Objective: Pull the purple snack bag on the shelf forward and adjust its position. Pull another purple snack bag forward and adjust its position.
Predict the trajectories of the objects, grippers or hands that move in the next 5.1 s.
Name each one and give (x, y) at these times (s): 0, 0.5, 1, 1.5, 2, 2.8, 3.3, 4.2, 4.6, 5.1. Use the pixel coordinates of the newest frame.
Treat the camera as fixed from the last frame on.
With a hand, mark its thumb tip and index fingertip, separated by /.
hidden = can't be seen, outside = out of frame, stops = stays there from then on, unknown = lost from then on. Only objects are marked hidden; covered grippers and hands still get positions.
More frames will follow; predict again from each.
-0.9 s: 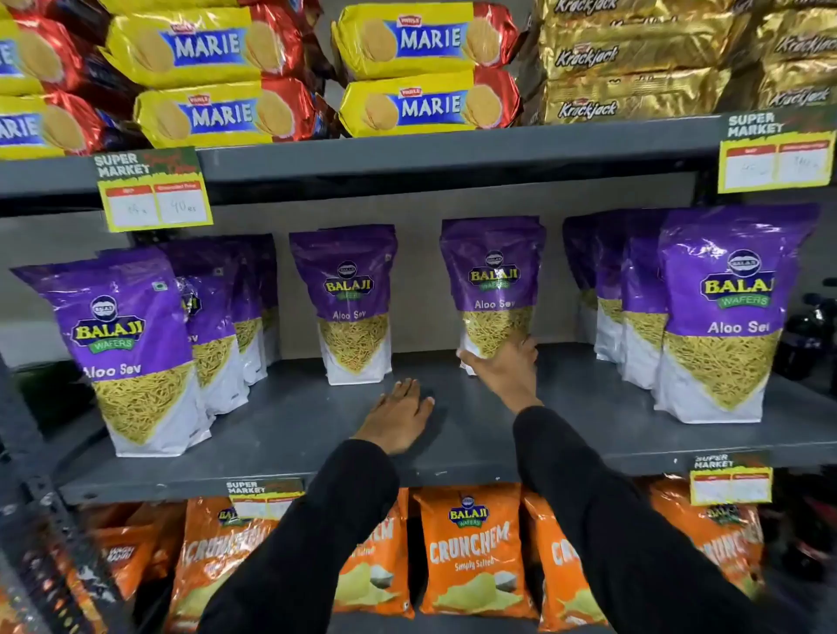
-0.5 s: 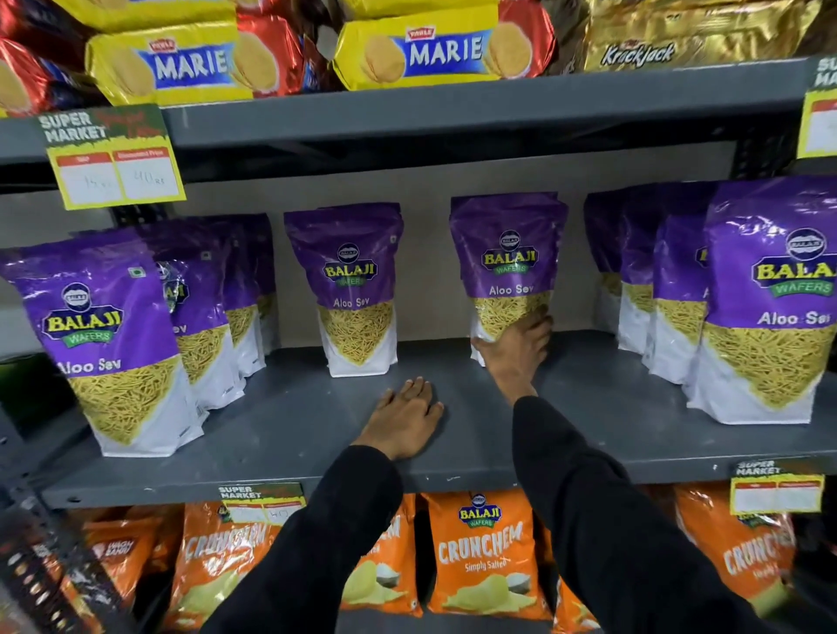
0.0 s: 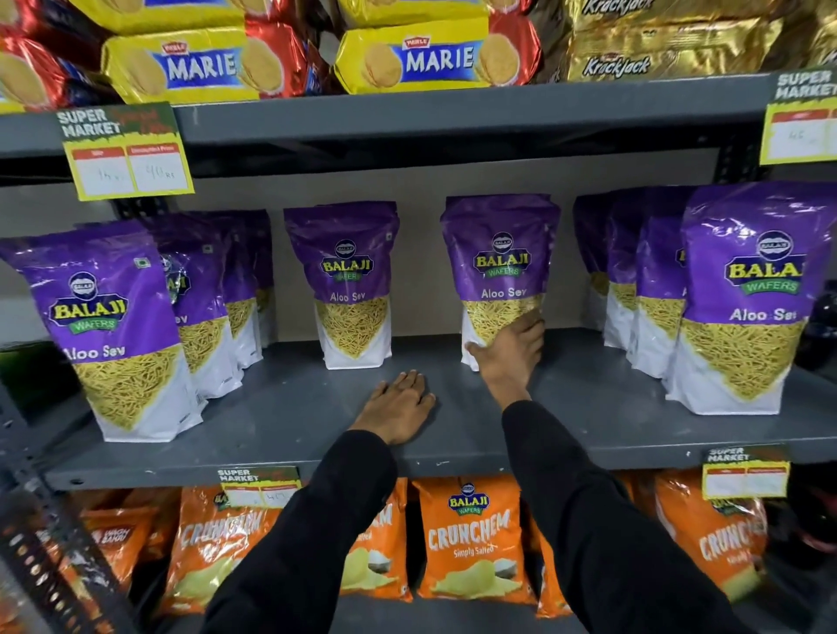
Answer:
purple Balaji Aloo Sev bag: (501, 281) (524, 303) (529, 303) (528, 303) (533, 305) (529, 311) stops
purple Balaji Aloo Sev bag: (348, 286) (348, 286) (348, 286) (348, 286) (348, 286) (337, 287) (340, 288) (306, 335) stops
left hand: (430, 394)/(421, 373) (430, 395)/(420, 385) (431, 395)/(422, 384) (430, 396)/(421, 385) (428, 390)/(419, 361) (277, 409)/(280, 389) (277, 412)/(280, 387) (273, 417)/(281, 399) stops
right hand: (465, 348)/(540, 318) (480, 384)/(574, 351) (486, 388)/(581, 356) (483, 386)/(576, 356) (482, 399)/(577, 368) (300, 339)/(385, 319) (306, 345)/(386, 320) (258, 421)/(372, 373) (260, 429)/(372, 374) (263, 416)/(369, 366)

